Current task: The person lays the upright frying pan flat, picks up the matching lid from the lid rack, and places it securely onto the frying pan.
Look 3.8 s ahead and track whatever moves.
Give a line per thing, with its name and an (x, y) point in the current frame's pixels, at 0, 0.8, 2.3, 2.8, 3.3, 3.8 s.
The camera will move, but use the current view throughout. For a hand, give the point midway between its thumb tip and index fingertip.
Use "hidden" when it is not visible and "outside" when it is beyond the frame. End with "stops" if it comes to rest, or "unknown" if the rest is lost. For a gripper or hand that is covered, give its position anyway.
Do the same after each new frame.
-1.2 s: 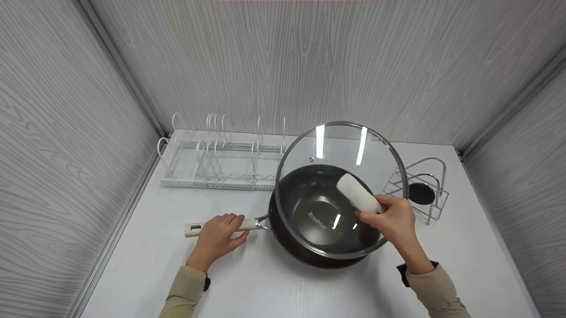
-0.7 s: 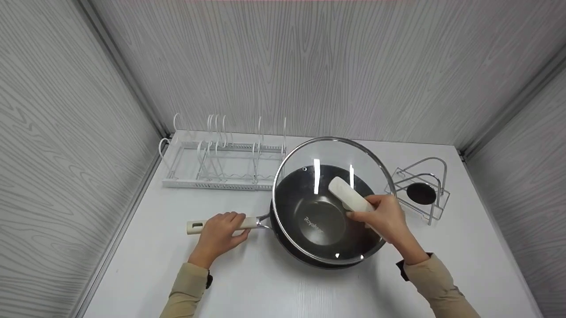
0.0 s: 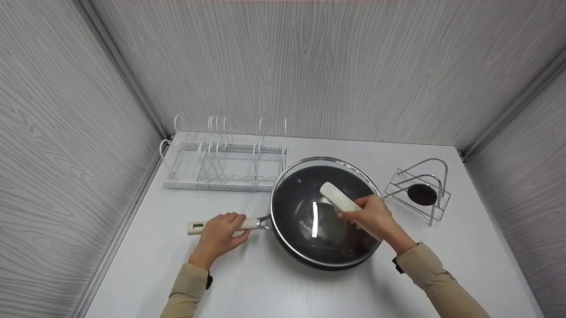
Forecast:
right hand: (339, 211) (338, 216) (337, 216) (339, 215) (341, 217) (355, 209)

